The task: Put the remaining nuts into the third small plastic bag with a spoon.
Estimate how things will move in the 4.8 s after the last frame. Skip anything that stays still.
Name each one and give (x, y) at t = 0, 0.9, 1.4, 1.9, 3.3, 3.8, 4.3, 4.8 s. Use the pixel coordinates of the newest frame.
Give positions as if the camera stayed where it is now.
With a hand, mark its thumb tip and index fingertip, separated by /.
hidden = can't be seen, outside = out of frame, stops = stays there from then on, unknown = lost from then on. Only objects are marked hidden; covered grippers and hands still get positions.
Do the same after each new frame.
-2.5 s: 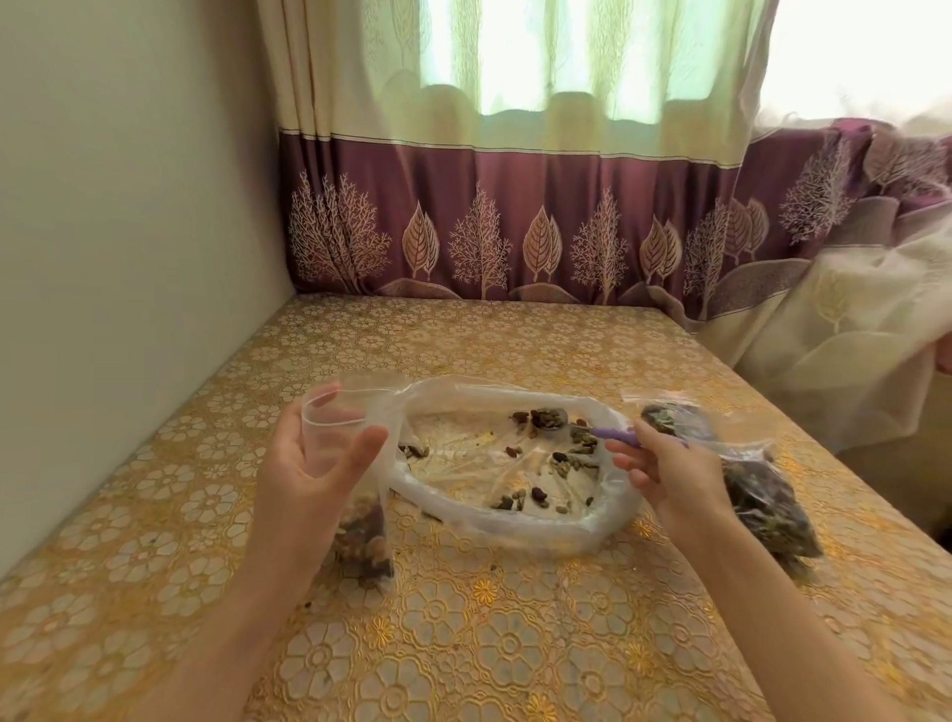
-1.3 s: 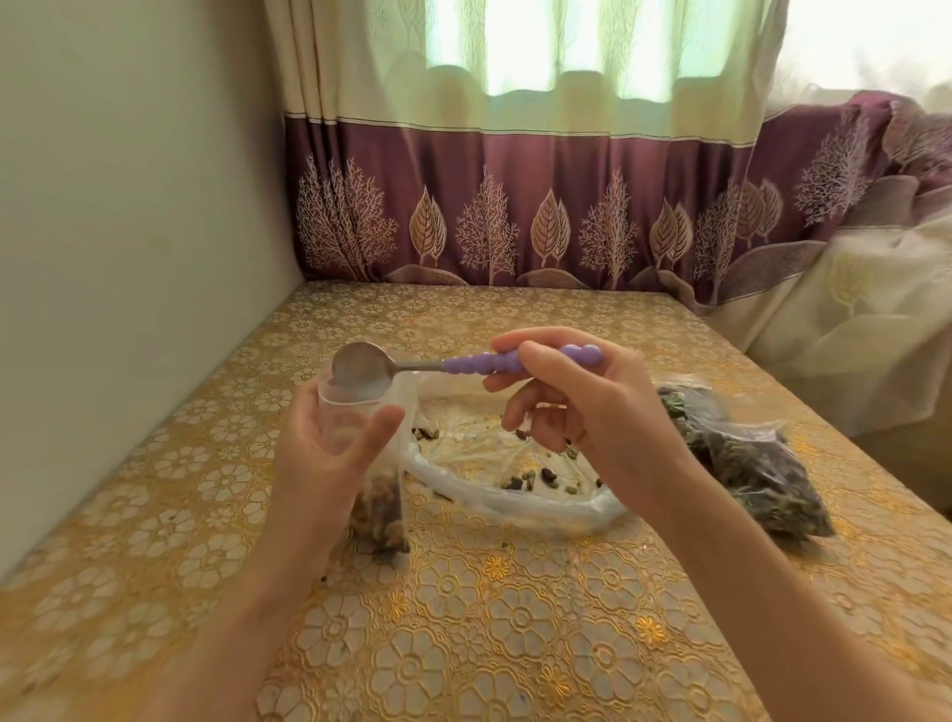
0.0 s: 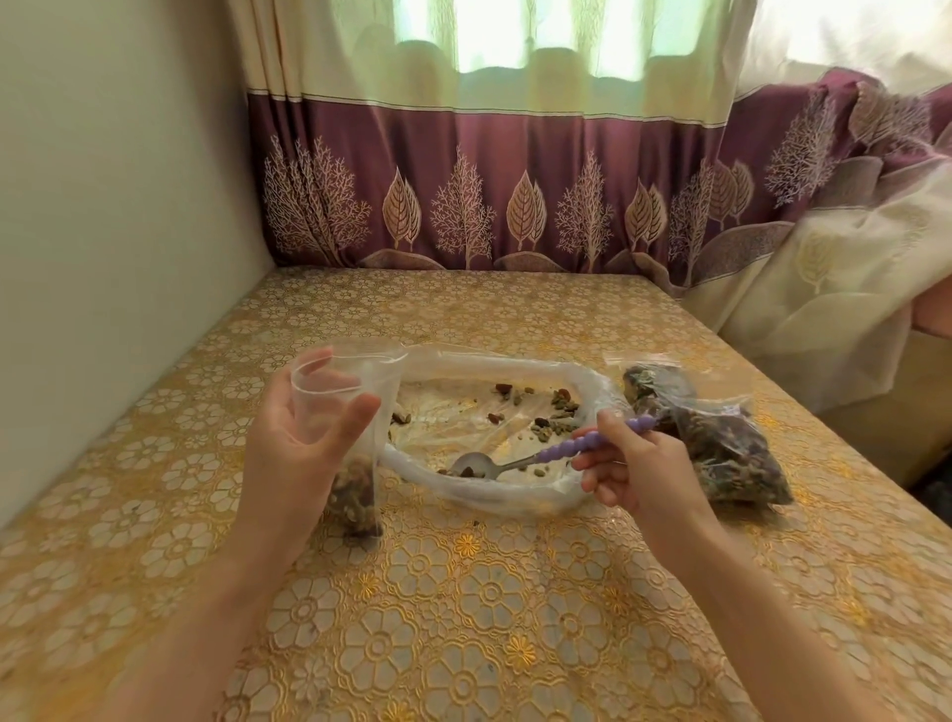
metal spoon with purple handle: (550, 454) (522, 396) (455, 323) (510, 363) (460, 401) (439, 413) (471, 389) (441, 292)
small clear zip bag of nuts: (350, 451) (347, 445) (343, 446) (338, 449) (316, 435) (315, 435) (306, 431) (313, 439)
left hand: (372, 408)/(341, 343) (369, 404)/(338, 346) (372, 402)/(338, 345) (356, 397)/(324, 344) (329, 380)/(291, 331) (327, 379)/(289, 331) (317, 377)/(284, 330) (327, 382)/(295, 330)
right hand: (596, 409)/(574, 446) (571, 364)/(542, 397) (514, 268)/(480, 307) (567, 321)/(533, 362) (497, 358)/(464, 404) (472, 383)/(443, 414) (513, 371)/(489, 388) (507, 248)/(471, 289)

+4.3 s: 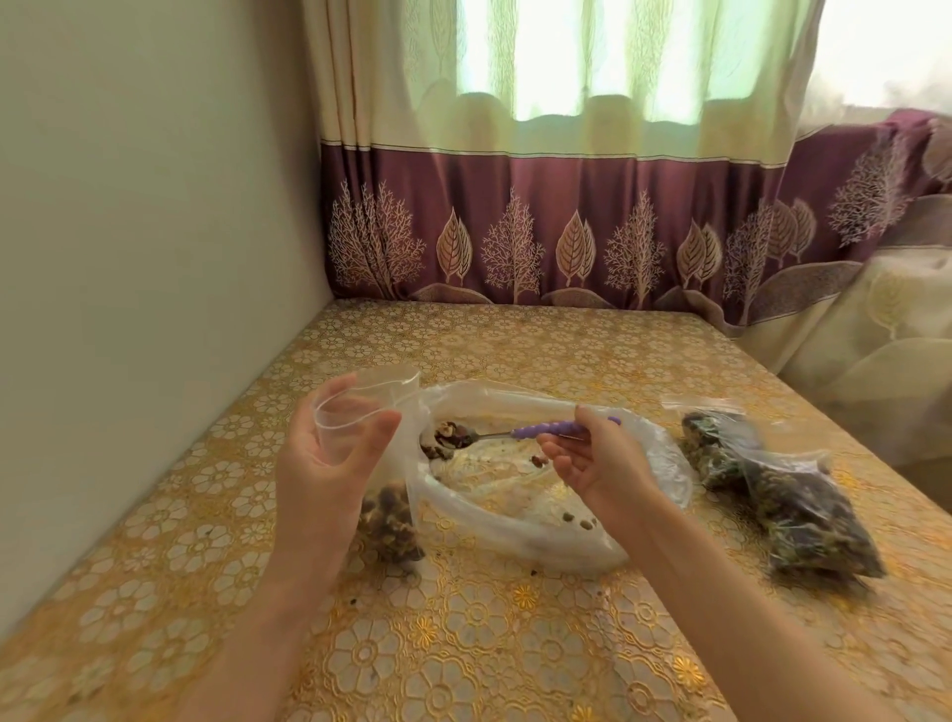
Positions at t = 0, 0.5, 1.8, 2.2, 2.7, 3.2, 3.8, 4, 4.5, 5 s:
metal spoon with purple handle: (530, 432) (512, 340) (492, 434) (467, 448) (487, 451) (538, 354) (488, 348) (568, 359) (699, 520) (671, 445)
small clear zip bag of nuts: (381, 473) (385, 480) (382, 478) (381, 475) (368, 466) (376, 472) (380, 476) (388, 474) (407, 488) (414, 489)
left hand: (397, 423)/(362, 372) (405, 427)/(369, 371) (407, 427)/(373, 380) (405, 422)/(368, 378) (386, 416)/(349, 372) (401, 430)/(364, 380) (419, 445)/(376, 384) (432, 445)/(387, 400) (440, 449)/(417, 414) (441, 455)/(421, 412)
right hand: (571, 414)/(549, 432) (577, 297)/(546, 340) (521, 391)/(494, 438) (501, 436)/(478, 453) (520, 441)/(498, 448) (590, 327)/(562, 356) (540, 314)/(512, 346) (626, 318)/(597, 354) (693, 413)/(683, 461) (652, 473)/(655, 475)

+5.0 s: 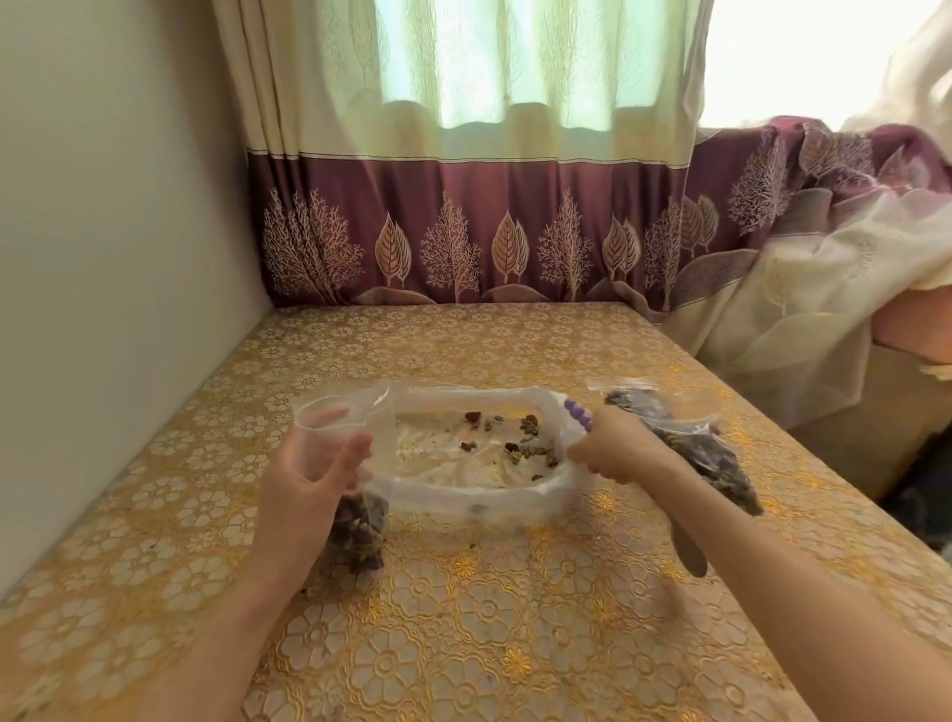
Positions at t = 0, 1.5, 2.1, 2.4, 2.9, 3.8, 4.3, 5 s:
metal spoon with purple handle: (589, 421) (634, 449) (632, 443) (609, 445) (608, 457) (614, 456) (612, 448) (543, 394)
small clear zip bag of nuts: (350, 478) (454, 447) (462, 454) (462, 454) (465, 454) (465, 453) (467, 458) (461, 461)
left hand: (369, 444)/(356, 410) (480, 420)/(451, 398) (501, 473)/(456, 412) (500, 477)/(458, 415) (499, 474)/(456, 410) (499, 474)/(459, 413) (496, 478)/(460, 414) (493, 473)/(459, 423)
right hand: (574, 447)/(578, 448) (659, 405)/(627, 449) (658, 407)/(628, 436) (621, 433)/(612, 433) (629, 436)/(605, 457) (630, 442)/(616, 454) (636, 429)/(614, 446) (565, 382)/(549, 384)

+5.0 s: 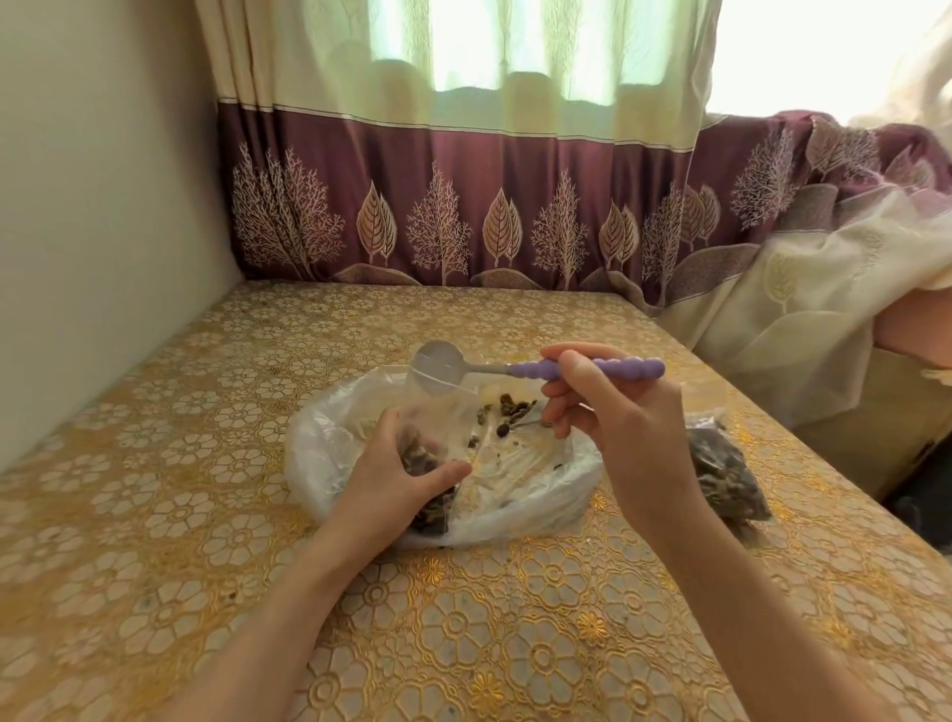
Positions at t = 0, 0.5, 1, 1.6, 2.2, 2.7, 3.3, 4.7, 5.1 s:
metal spoon with purple handle: (533, 369) (564, 427) (566, 432) (580, 422) (589, 364) (528, 369) (568, 417) (562, 350) (553, 363)
right hand: (560, 357)/(540, 357) (589, 396)/(562, 418) (589, 402)/(565, 429) (603, 399)/(578, 417) (625, 341)/(596, 359) (550, 357)/(531, 358) (588, 386)/(559, 414) (590, 336)/(559, 351) (583, 353)/(557, 361)

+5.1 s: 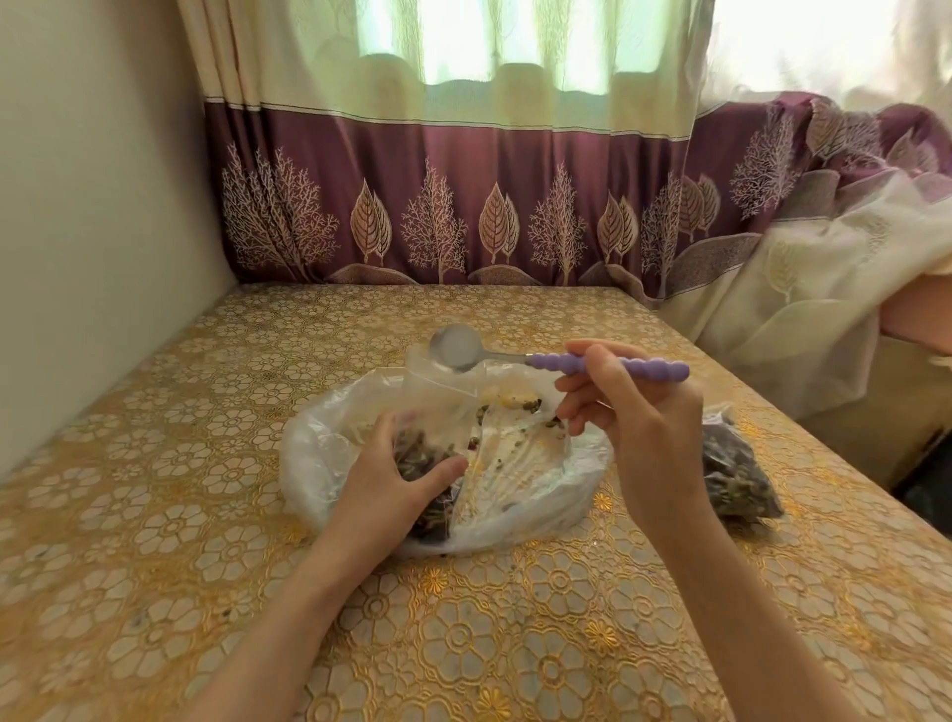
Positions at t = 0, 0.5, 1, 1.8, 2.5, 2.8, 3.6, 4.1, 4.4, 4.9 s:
metal spoon with purple handle: (553, 362) (586, 414) (589, 411) (581, 391) (577, 363) (545, 430) (545, 397) (538, 407) (551, 401) (520, 343)
small clear zip bag of nuts: (434, 444) (436, 444) (436, 443) (436, 446) (428, 444) (409, 434) (419, 439) stops
left hand: (468, 459)/(432, 407) (467, 461)/(432, 412) (466, 460)/(432, 409) (466, 459)/(430, 409) (461, 450)/(427, 404) (436, 433)/(403, 399) (443, 436)/(411, 399) stops
right hand: (585, 350)/(558, 360) (611, 377)/(579, 411) (606, 378)/(587, 409) (608, 373)/(578, 390) (615, 343)/(581, 360) (574, 389)/(549, 431) (564, 373)/(540, 399) (557, 393)/(539, 406) (573, 386)/(554, 400) (548, 332)/(530, 334)

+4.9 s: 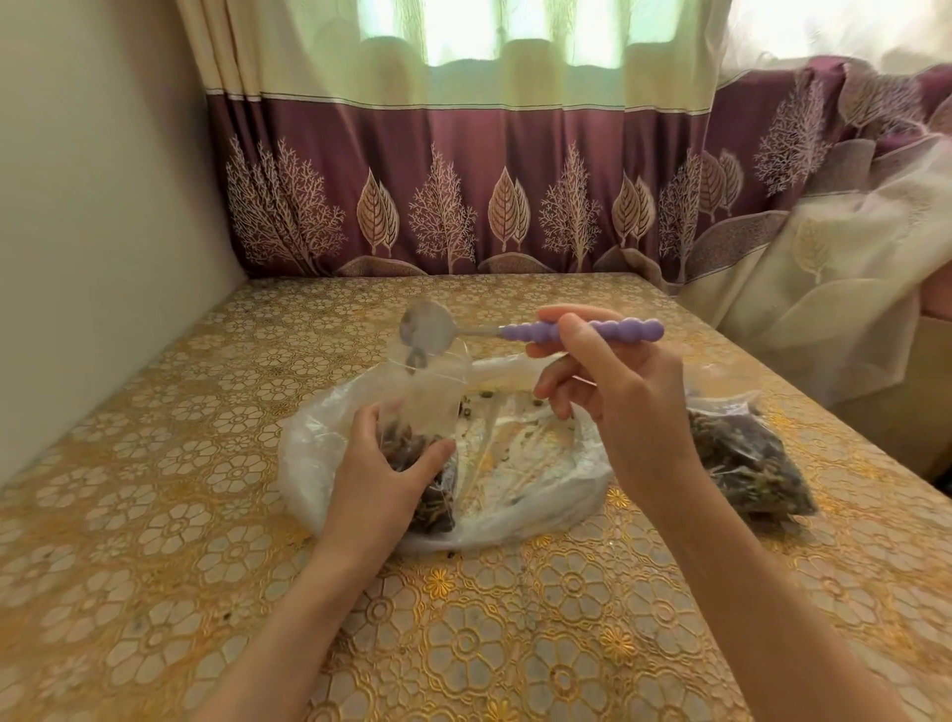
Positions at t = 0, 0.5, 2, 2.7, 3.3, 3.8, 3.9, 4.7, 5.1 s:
metal spoon with purple handle: (527, 332) (569, 366) (539, 310) (545, 378) (534, 387) (531, 308) (517, 325) (607, 413) (593, 401)
left hand: (453, 438)/(409, 395) (432, 424)/(393, 389) (439, 427)/(401, 400) stops
right hand: (556, 319)/(536, 322) (601, 331)/(572, 364) (574, 287)/(540, 313) (564, 343)/(541, 380) (552, 367)/(528, 388) (563, 292)/(528, 311) (542, 311)/(516, 316) (617, 371)/(608, 412) (600, 363)/(592, 403)

